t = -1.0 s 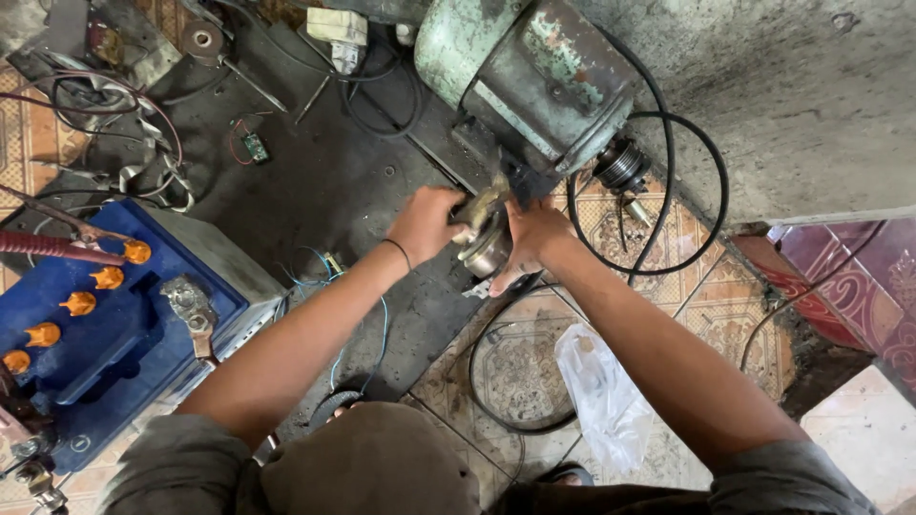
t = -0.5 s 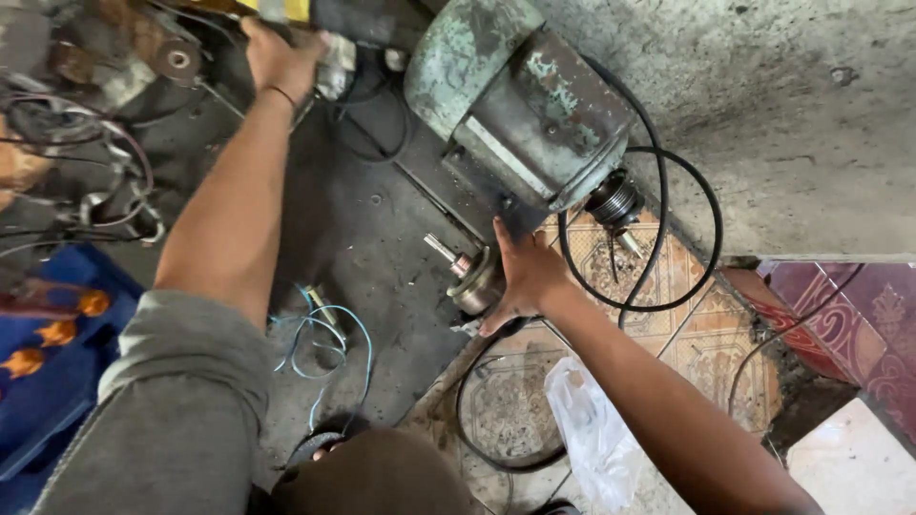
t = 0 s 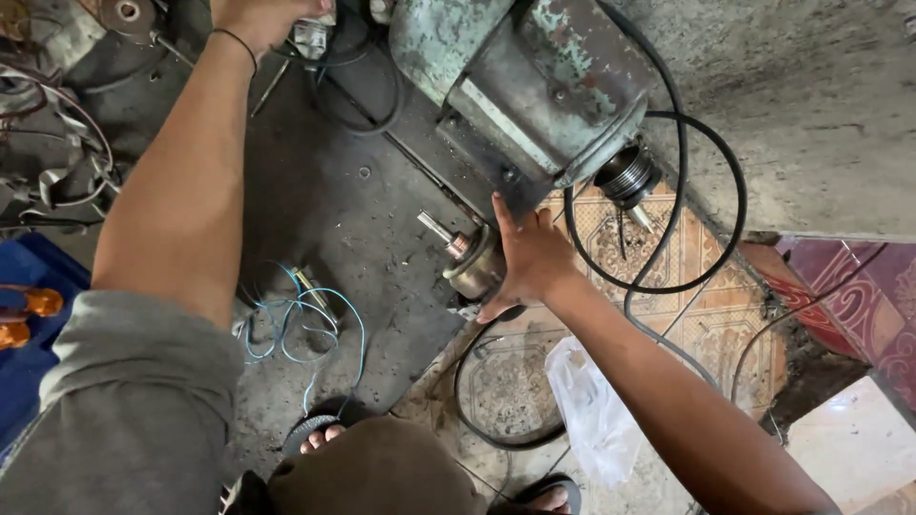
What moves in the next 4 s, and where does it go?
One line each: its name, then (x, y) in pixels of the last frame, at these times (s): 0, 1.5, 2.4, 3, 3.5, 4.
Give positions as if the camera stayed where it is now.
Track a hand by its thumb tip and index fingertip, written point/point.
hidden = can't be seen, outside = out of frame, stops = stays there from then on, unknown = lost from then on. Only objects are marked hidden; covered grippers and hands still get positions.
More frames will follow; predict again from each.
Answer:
dirty brownish rag: hidden hidden (475, 207) (472, 213) (336, 103) (334, 144)
left hand: (330, 6)/outside (403, 226)/(395, 211) (458, 244)/(454, 228) (459, 245)/(453, 229) (353, 149)/(335, 142) (349, 188)/(328, 182)

